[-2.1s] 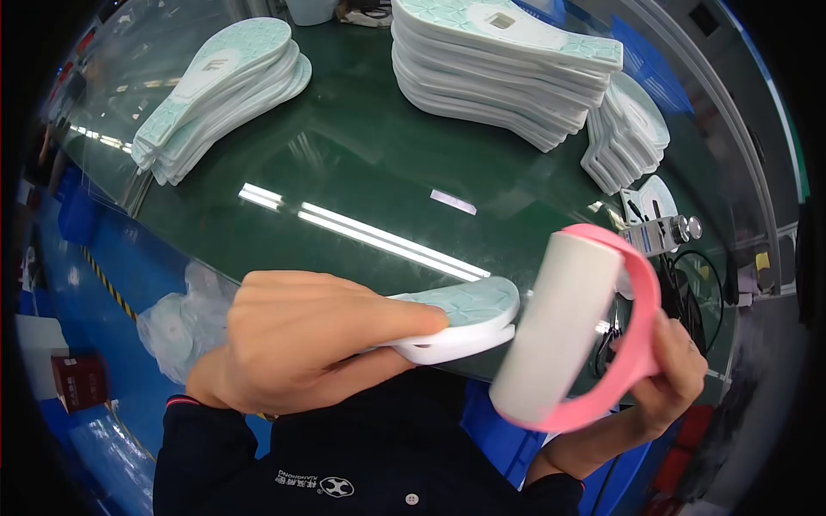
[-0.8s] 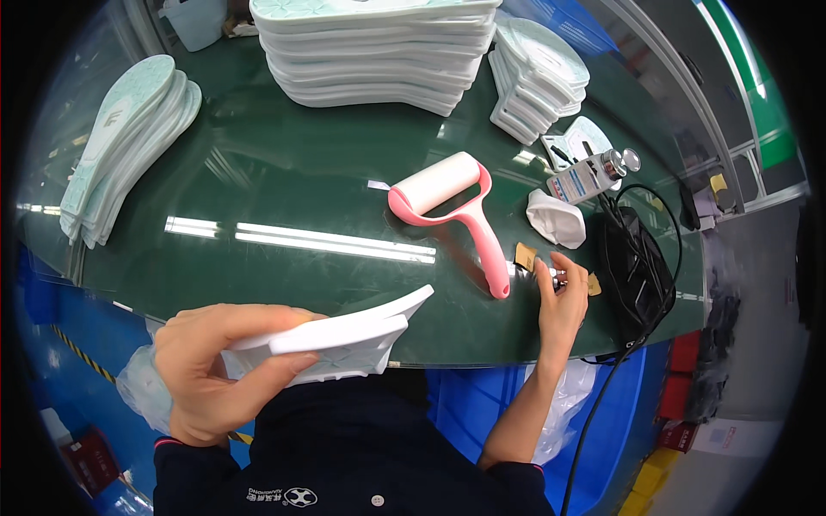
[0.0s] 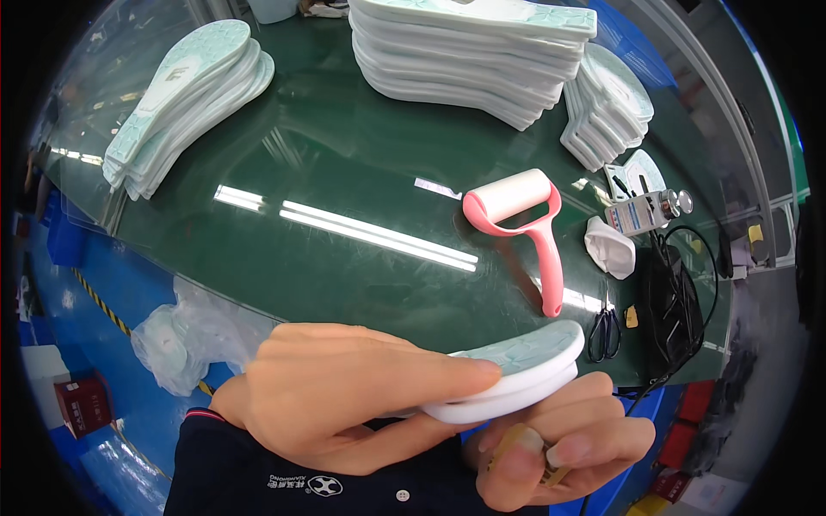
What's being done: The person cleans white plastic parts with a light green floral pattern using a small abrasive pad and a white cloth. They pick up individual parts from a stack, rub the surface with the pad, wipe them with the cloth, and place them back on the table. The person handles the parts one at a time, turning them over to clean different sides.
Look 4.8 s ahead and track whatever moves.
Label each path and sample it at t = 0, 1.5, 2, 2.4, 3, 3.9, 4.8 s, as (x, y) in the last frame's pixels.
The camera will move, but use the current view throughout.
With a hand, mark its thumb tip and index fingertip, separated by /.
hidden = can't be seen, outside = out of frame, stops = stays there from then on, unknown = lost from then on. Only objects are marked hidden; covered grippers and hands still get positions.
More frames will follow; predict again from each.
white plastic part with green floral pattern: (506, 372) (494, 323) (473, 317) (477, 318) (481, 318) (449, 331) (425, 324)
pink lint roller: (520, 217) (520, 217) (520, 217) (520, 217) (520, 217) (597, 212) (597, 326)
small tan abrasive pad: (539, 458) (553, 419) (492, 452) (520, 447) (560, 437) (567, 262) (567, 262)
left hand: (440, 411)/(470, 365) (432, 397)/(470, 378) (479, 390)/(490, 372) (496, 396)/(500, 367) (460, 391)/(481, 367) (370, 390)/(395, 337) (355, 392)/(359, 344)
right hand: (543, 414)/(604, 422) (492, 419)/(553, 433) (447, 417)/(498, 465) (461, 436)/(531, 463) (530, 437)/(592, 421) (650, 262)/(607, 256) (654, 332)/(626, 332)

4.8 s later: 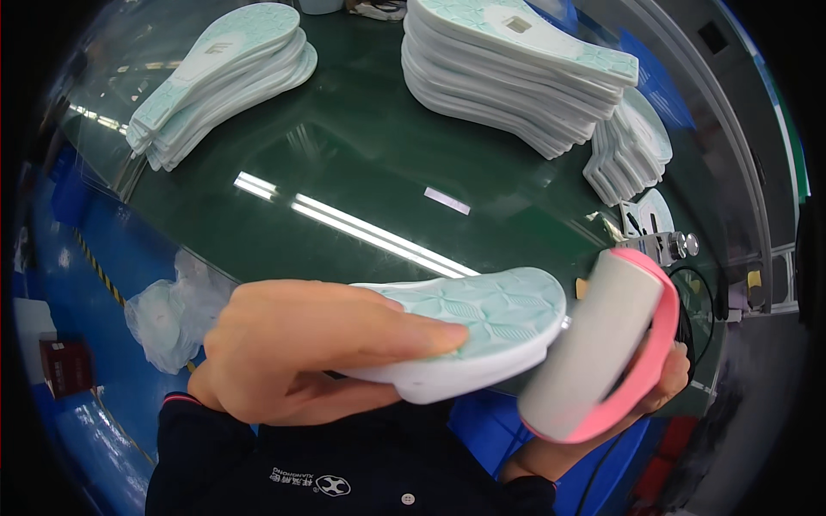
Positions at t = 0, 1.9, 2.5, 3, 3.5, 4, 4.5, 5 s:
white plastic part with green floral pattern: (471, 329) (482, 373) (492, 368) (477, 286) (478, 367) (495, 322) (495, 308) (539, 308)
pink lint roller: (604, 346) (547, 218) stops
left hand: (393, 389)/(417, 343) (382, 420)/(406, 397) (426, 412)/(442, 383) (453, 363)/(419, 198) (453, 422)/(422, 246) (451, 447)/(414, 216) (444, 367)/(429, 194) (271, 395)/(287, 382)
right hand: (652, 355)/(625, 355) (578, 254)/(559, 253) (483, 407)/(570, 309) (580, 354)/(616, 296) (525, 346)/(568, 296) (563, 368)/(630, 331) (559, 368)/(634, 355) (601, 388)/(661, 355)

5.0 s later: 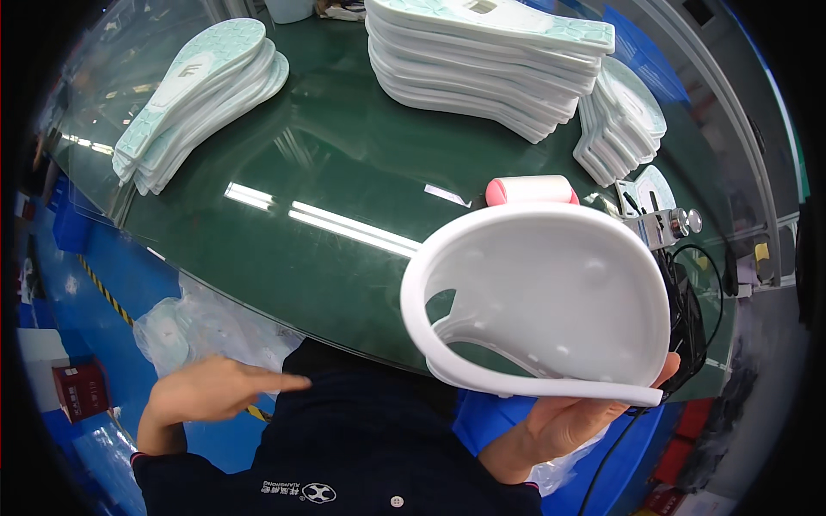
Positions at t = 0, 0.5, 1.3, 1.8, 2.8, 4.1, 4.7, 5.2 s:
white plastic part with green floral pattern: (532, 304) (500, 319) (454, 336) (411, 311) (458, 361) (473, 355) (434, 276) (441, 327)
small tan abrasive pad: (581, 277) (581, 277) (581, 277) (581, 277) (516, 469) (571, 428) (570, 361) (578, 379)
left hand: (267, 403)/(282, 389) (414, 417)/(450, 366) (395, 391)/(404, 361) (359, 357)/(346, 322) (409, 416)/(421, 393) (417, 401)/(435, 374) (371, 307)/(392, 278) (368, 362)/(386, 243)
right hand: (600, 391)/(667, 350) (580, 392)/(650, 337) (592, 390)/(595, 303) (603, 282)/(618, 262) (457, 438)/(520, 441) (514, 381)/(563, 386) (515, 333)/(566, 323) (495, 341)/(567, 329)

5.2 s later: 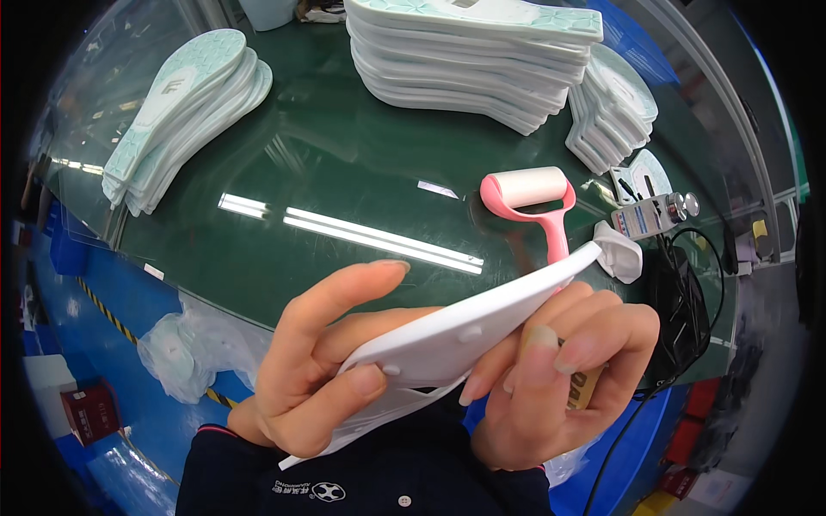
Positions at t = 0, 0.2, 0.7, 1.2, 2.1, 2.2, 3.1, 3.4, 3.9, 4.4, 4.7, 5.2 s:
white plastic part with green floral pattern: (439, 342) (442, 351) (431, 350) (409, 324) (327, 290) (338, 288) (396, 280) (440, 345) (461, 359) (455, 320) (479, 339) (465, 337)
pink lint roller: (533, 204) (533, 204) (533, 204) (533, 204) (552, 304) (583, 247) (540, 213) stops
small tan abrasive pad: (581, 384) (576, 388) (565, 383) (584, 270) stops
left hand: (369, 380)/(377, 259) (370, 385)/(389, 275) (358, 369)/(367, 257) (333, 346)/(333, 234) (264, 304)/(259, 195) (265, 297)/(261, 192) (337, 260)/(336, 160) (341, 341)/(381, 209) (426, 420)/(405, 304) (449, 419)/(511, 374) (416, 408)/(430, 348) (435, 357)/(440, 320)
right hand: (495, 351)/(568, 336) (488, 359)/(560, 345) (496, 358)/(557, 338) (589, 265)/(606, 250) (600, 338)/(606, 307) (619, 293)/(610, 282) (434, 418)/(452, 406) (527, 340)/(518, 316) (542, 381)/(552, 351) (506, 335)/(514, 326) (514, 353)/(533, 338) (488, 385)/(525, 362)

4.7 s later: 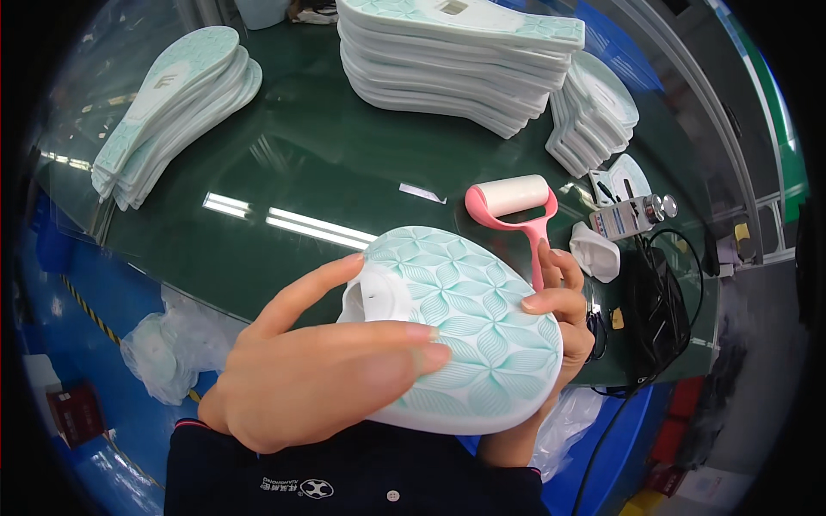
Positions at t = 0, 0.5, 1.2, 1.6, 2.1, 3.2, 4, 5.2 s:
white plastic part with green floral pattern: (458, 329) (444, 327) (510, 345) (431, 346) (430, 349) (437, 341) (485, 284) (474, 350)
small tan abrasive pad: (561, 268) (561, 268) (561, 268) (561, 268) (561, 268) (561, 268) (561, 268) (541, 427)
left hand: (398, 395)/(412, 329) (415, 347)/(421, 310) (385, 388)/(392, 336) (373, 343)/(365, 307) (381, 340)/(380, 307) (388, 383)/(383, 353) (440, 409)/(373, 291) (415, 417)/(436, 388)
right hand: (492, 346)/(510, 331) (468, 373)/(502, 349) (539, 377)/(577, 317) (478, 409)/(544, 327) (468, 413)/(534, 345) (603, 426)/(522, 326) (497, 361)/(522, 275) (513, 424)/(563, 397)

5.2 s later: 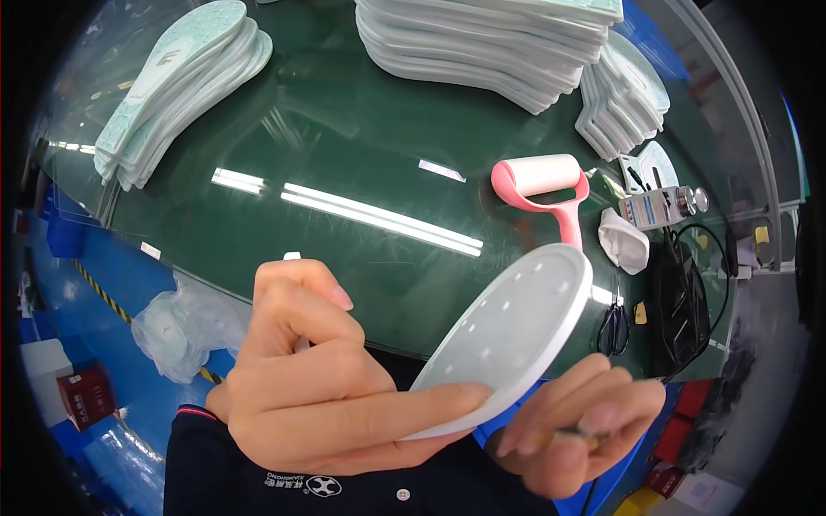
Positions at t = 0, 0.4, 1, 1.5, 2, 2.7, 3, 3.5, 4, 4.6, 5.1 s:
white plastic part with green floral pattern: (497, 346) (498, 347) (510, 357) (507, 364) (506, 347) (437, 289) (459, 300) (436, 318) (438, 313) (457, 329) (436, 342)
small tan abrasive pad: (565, 439) (533, 455) (536, 459) (659, 341) (645, 313) (628, 284) (628, 284) (628, 284) (628, 284) hidden hidden
left hand: (426, 418)/(451, 391) (415, 429)/(451, 401) (418, 430)/(457, 404) (408, 420)/(438, 400) (395, 418)/(420, 390) (402, 487)/(488, 320) (413, 350)/(324, 160) (396, 296)/(404, 272) (374, 320)/(346, 297) (445, 402)/(448, 355) (401, 381)/(347, 265)
right hand: (535, 434)/(594, 406) (463, 462)/(548, 442) (481, 438)/(558, 433) (641, 315)/(662, 310) (595, 304)/(632, 268) (431, 394)/(491, 251) (515, 335)/(574, 250) (512, 361)/(577, 307) (499, 350)/(595, 257) (449, 375)/(666, 288) (495, 355)/(599, 254)

